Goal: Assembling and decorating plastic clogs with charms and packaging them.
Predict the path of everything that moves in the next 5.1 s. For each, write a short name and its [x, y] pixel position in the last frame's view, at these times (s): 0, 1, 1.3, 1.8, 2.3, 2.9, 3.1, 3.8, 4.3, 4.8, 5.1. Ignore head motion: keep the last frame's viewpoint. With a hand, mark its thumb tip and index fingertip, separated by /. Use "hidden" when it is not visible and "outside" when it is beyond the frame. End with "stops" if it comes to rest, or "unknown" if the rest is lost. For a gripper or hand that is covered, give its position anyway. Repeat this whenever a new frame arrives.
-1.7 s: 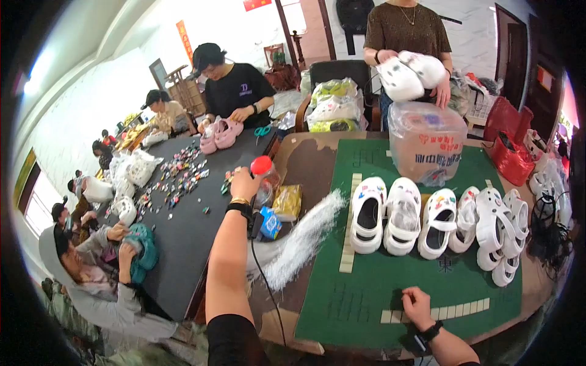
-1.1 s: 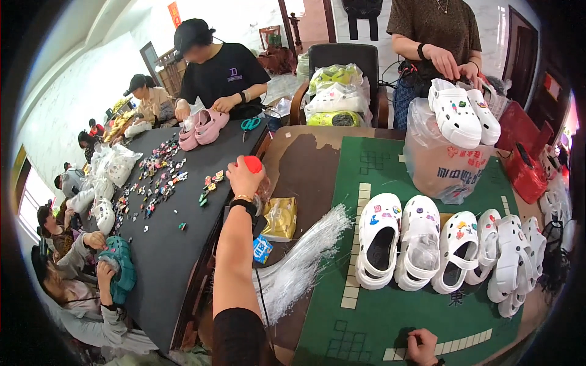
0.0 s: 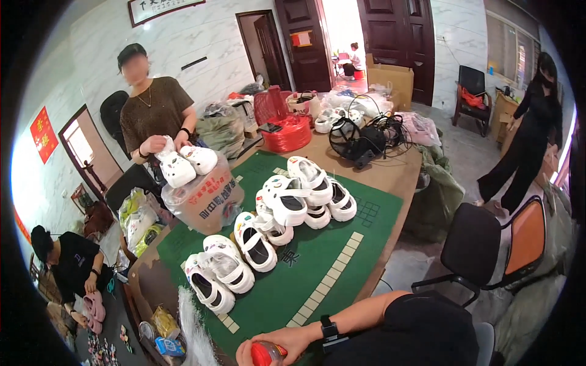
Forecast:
clear plastic jar: [273, 354] [262, 343] [261, 344] [249, 340] [257, 338] [251, 347] [252, 351] [253, 350] [257, 346] [254, 327] [247, 316]
red jar lid: [261, 354] [253, 349] [251, 350] [230, 347] [236, 337] [236, 339] [237, 338] stops
left hand: [275, 357]/[251, 342] [258, 352]/[230, 346] [265, 351]/[236, 342] [215, 353]/[229, 341] [230, 347]/[235, 334] [241, 345]/[245, 333] [245, 344]/[248, 333] [246, 345]/[248, 334] [248, 345]/[249, 336] [241, 347]/[251, 348] [240, 342]/[255, 352]
right hand: outside/[249, 344] [277, 350]/[241, 337] [280, 348]/[243, 338] [271, 341]/[234, 329] [280, 339]/[243, 328] [273, 346]/[235, 340] [274, 348]/[235, 344] [276, 346]/[237, 341] [280, 344]/[241, 337] [276, 340]/[246, 311] [259, 329]/[240, 294]

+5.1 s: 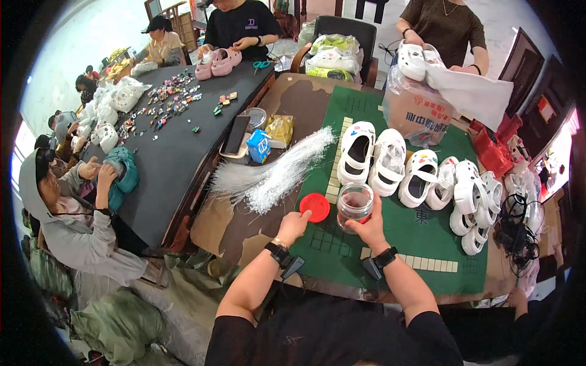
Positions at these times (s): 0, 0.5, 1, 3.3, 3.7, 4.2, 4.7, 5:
clear plastic jar: [355, 207] [359, 214] [354, 216] [363, 217] [355, 219] [355, 216] [290, 95] [273, 91]
red jar lid: [314, 208] [333, 200] [366, 206] [370, 208] [359, 205] [363, 208] [298, 81] [275, 82]
left hand: [309, 209]/[304, 227] [320, 205]/[315, 217] [352, 219]/[347, 234] [350, 226]/[341, 205] [347, 231]/[340, 211] [339, 232]/[337, 217] [317, 237]/[324, 235] [310, 244]/[314, 249]
right hand: [345, 223]/[371, 189] [383, 224]/[400, 192] [363, 221]/[366, 185] [375, 192]/[385, 151] [349, 204]/[354, 174] [362, 233]/[364, 188] [298, 99]/[300, 61] [274, 95]/[279, 66]

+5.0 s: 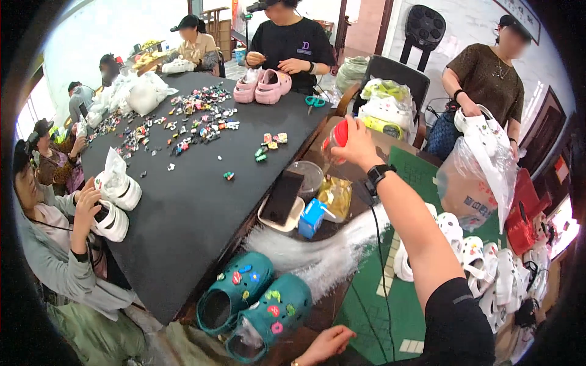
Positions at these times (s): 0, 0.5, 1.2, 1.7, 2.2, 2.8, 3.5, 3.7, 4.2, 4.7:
clear plastic jar: [335, 145] [321, 155] stops
red jar lid: [341, 134] [321, 142] stops
teal clog with blue charms: [233, 291] [233, 291] [233, 291] [233, 291] [233, 291] [233, 291] [233, 291] [233, 291] [242, 286] [227, 263]
teal clog with green and pink charms: [270, 317] [270, 317] [270, 317] [270, 317] [270, 317] [270, 317] [270, 317] [270, 317] [270, 317] [256, 299]
handful of brown nuts: hidden hidden [342, 312] hidden hidden hidden [341, 197] stops
left hand: [350, 333]/[352, 336] [349, 336]/[353, 336] [343, 294]/[353, 295] [359, 215]/[359, 227] [329, 175]/[326, 179] [330, 186]/[324, 183] [304, 218]/[317, 196] [285, 215]/[289, 190] [229, 326]/[215, 301] [224, 291]/[218, 280]
right hand: [335, 150]/[348, 114] [318, 156]/[326, 132] [355, 326]/[355, 322] [418, 307]/[420, 305] [411, 342]/[411, 342] [411, 341]/[411, 340] unknown

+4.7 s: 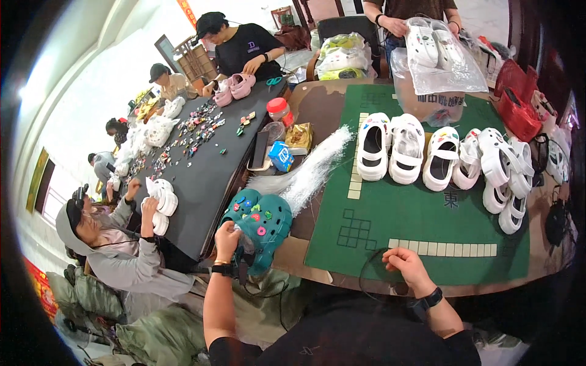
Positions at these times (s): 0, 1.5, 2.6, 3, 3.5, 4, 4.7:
teal clog with blue charms: [238, 210] [347, 223] stops
teal clog with green and pink charms: [264, 231] [387, 230] [386, 229] [387, 229] stops
thin clear plastic tie: hidden hidden hidden hidden [310, 212] [311, 202] [367, 281]
left hand: [239, 230]/[234, 224] [342, 267]/[337, 259] [345, 258]/[341, 234] [347, 257]/[341, 235] [314, 219]/[307, 215] [309, 208]/[310, 210] [355, 285]/[354, 281]
right hand: [390, 258]/[385, 257] [402, 256]/[418, 224] [389, 242]/[398, 213] [391, 256]/[393, 246] [409, 256]/[414, 241] [424, 254]/[425, 247] [375, 285]/[377, 279]

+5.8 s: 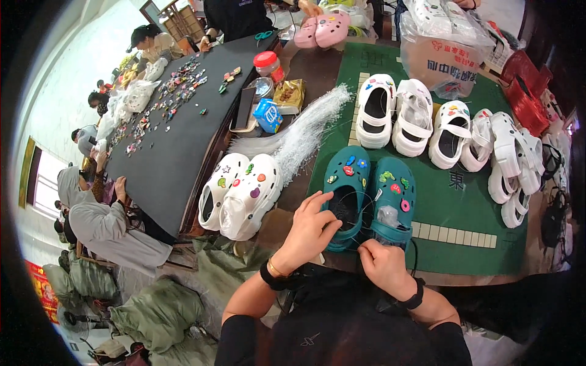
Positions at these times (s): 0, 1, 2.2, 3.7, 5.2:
teal clog with blue charms: [345, 195] [343, 183] stops
thin clear plastic tie: [355, 240] [382, 242] [380, 232] [402, 215] [371, 211]
left hand: [338, 225]/[333, 222] [394, 217]/[382, 218] [391, 219]/[383, 216] [386, 225]/[381, 226] [340, 211]/[346, 207]
right hand: [361, 249]/[365, 252] [364, 279]/[362, 276] [349, 276]/[346, 269] [421, 217]/[422, 202] [405, 218]/[403, 216]

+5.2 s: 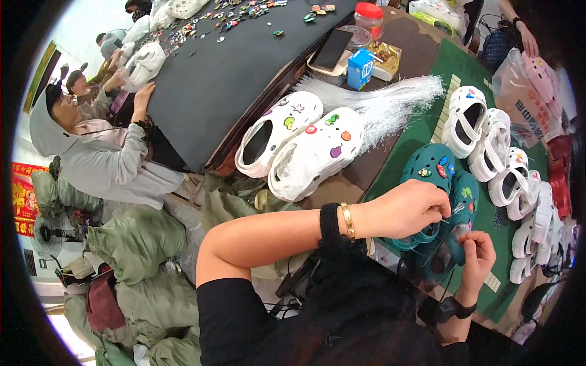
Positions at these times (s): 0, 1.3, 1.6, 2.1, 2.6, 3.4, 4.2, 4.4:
thin clear plastic tie: [452, 224] [454, 237] [455, 235] [452, 239] [444, 235] [441, 234] [446, 234] hidden
left hand: [438, 216]/[442, 213] [451, 235]/[458, 223] [452, 235]/[460, 224] [448, 240]/[458, 229] [439, 235]/[438, 229] [436, 233]/[433, 232] [439, 238]/[446, 236] [444, 246]/[452, 242]
right hand: [469, 240]/[468, 238] [455, 243]/[458, 238] [454, 242]/[457, 237] [451, 245]/[457, 240] [447, 242]/[452, 239] [443, 241]/[446, 237] [444, 241]/[445, 240] [448, 245]/[450, 242]

